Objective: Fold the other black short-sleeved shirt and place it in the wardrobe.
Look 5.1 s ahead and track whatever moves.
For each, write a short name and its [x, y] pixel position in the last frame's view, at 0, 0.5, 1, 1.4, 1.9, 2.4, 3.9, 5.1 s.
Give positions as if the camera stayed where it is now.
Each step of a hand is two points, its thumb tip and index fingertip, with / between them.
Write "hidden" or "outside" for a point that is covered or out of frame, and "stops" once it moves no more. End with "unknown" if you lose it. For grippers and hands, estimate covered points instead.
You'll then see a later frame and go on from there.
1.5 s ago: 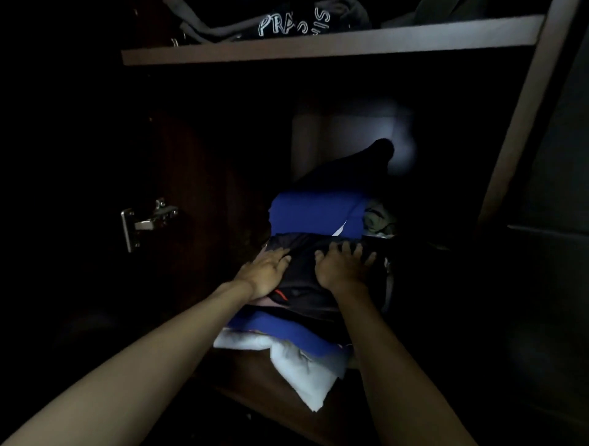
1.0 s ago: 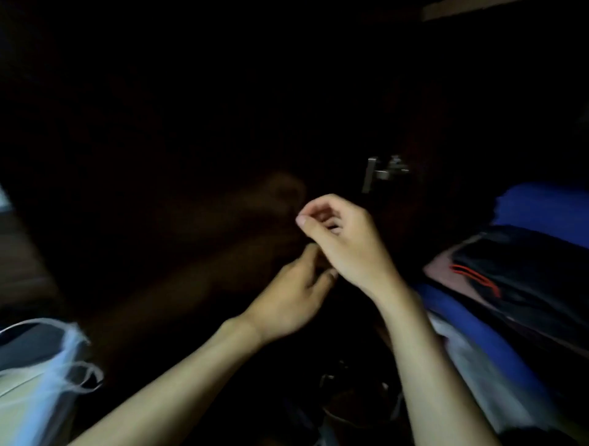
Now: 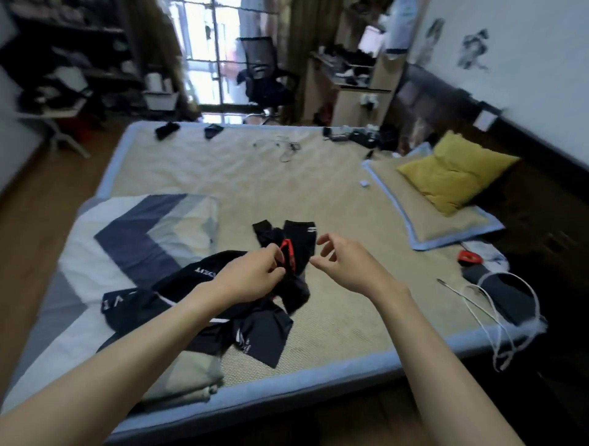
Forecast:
black jersey with yellow chevron: [204, 299] [204, 299] [215, 295] [213, 301] [220, 280] [237, 227] [429, 160] [430, 178]
left hand: [285, 269]/[281, 261] [216, 284]/[209, 284] [176, 341]/[176, 318] [164, 345]/[170, 334] [190, 277]/[195, 278] [261, 158]/[257, 150] [462, 16]/[415, 44] [470, 3]/[406, 42]
right hand: [310, 257]/[318, 245] [263, 272]/[264, 262] [217, 328]/[220, 320] [209, 355]/[211, 349] [202, 317]/[209, 315] [255, 208]/[255, 212] [551, 31]/[555, 59] outside/[566, 50]

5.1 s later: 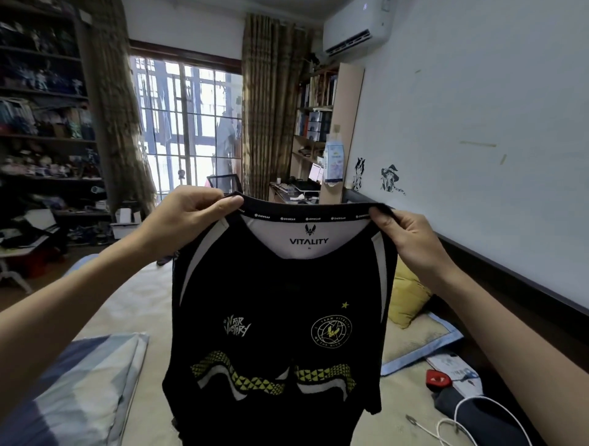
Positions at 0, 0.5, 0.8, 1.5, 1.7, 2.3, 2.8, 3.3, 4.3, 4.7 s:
black jersey with yellow chevron: [281, 336] [258, 430] outside outside outside outside outside outside outside outside
left hand: [242, 200]/[220, 221] [169, 353]/[204, 311] unknown
right hand: [376, 208]/[359, 216] [400, 289]/[385, 301] unknown

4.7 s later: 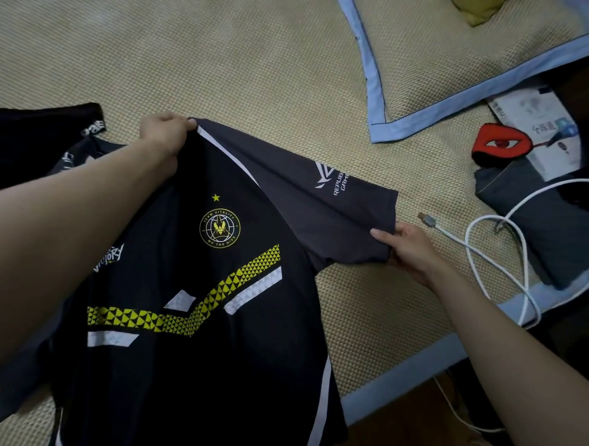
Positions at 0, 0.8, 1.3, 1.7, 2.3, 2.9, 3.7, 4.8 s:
black jersey with yellow chevron: [189, 299] [192, 327] [192, 327] [192, 327] [192, 327] [182, 324] [212, 295] [184, 345]
black garment with red waistband: [37, 143] [37, 143] outside outside outside stops
left hand: [196, 122]/[191, 124] [106, 193]/[96, 172] [33, 264]/[4, 241] outside outside outside outside outside
right hand: [371, 233]/[369, 230] [298, 230]/[307, 224] [63, 240]/[68, 226] [39, 262]/[32, 227] [31, 266]/[27, 221] [35, 302]/[31, 254] [293, 400]/[333, 386] [187, 330]/[203, 337]

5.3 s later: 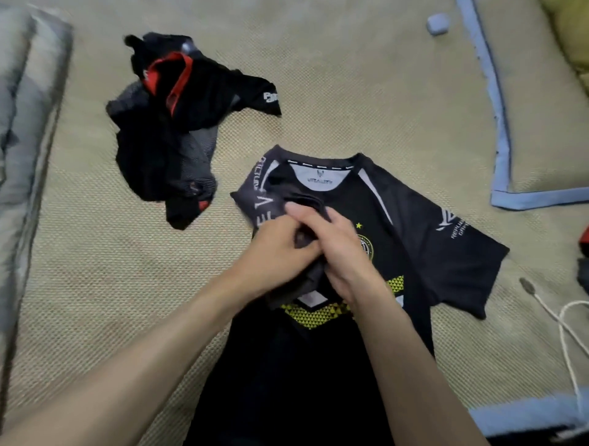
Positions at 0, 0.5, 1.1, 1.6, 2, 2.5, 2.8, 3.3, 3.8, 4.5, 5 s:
black jersey with yellow chevron: [322, 313] [352, 307] [367, 299] [379, 276] [374, 282] [370, 298] [375, 313] [380, 367] [390, 371] [389, 332] [395, 330]
left hand: [323, 244]/[322, 231] [324, 217]/[326, 193] [341, 176]/[336, 173] [376, 139]/[370, 136] [367, 167]/[366, 149] [320, 330]/[320, 323] outside outside outside [419, 400]/[440, 378] [420, 369]/[432, 330]
right hand: [288, 208]/[288, 211] [435, 269]/[428, 265] [475, 277]/[472, 272] [513, 258]/[508, 252] [475, 277]/[482, 276] [475, 284]/[487, 294] [386, 345]/[389, 358] [342, 441]/[338, 425] outside outside [473, 410]/[468, 408]

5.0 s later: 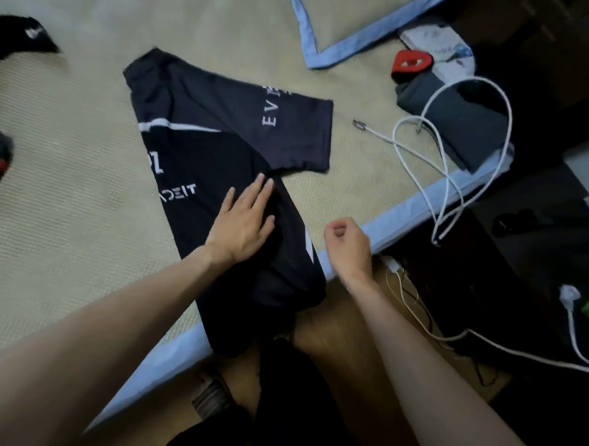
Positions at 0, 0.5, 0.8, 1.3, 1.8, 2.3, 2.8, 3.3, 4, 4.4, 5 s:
black jersey with yellow chevron: [235, 193] [236, 171] [223, 152] [219, 178] [190, 103] [223, 195] [232, 205] [228, 193] [231, 210] [238, 222] hidden
left hand: [271, 217]/[268, 181] [247, 120]/[233, 99] [226, 105]/[219, 91] [160, 83]/[150, 88] outside [193, 298]/[186, 287] [176, 122]/[173, 124] [168, 128]/[162, 128] [212, 255]/[213, 246] [221, 205]/[202, 198] unknown
right hand: [328, 230]/[326, 232] [299, 127]/[294, 129] [273, 115]/[277, 97] [235, 103]/[243, 109] outside [303, 215]/[285, 204] [232, 132]/[240, 117] [249, 120]/[250, 109] [254, 228]/[253, 216] [252, 195]/[269, 183] unknown

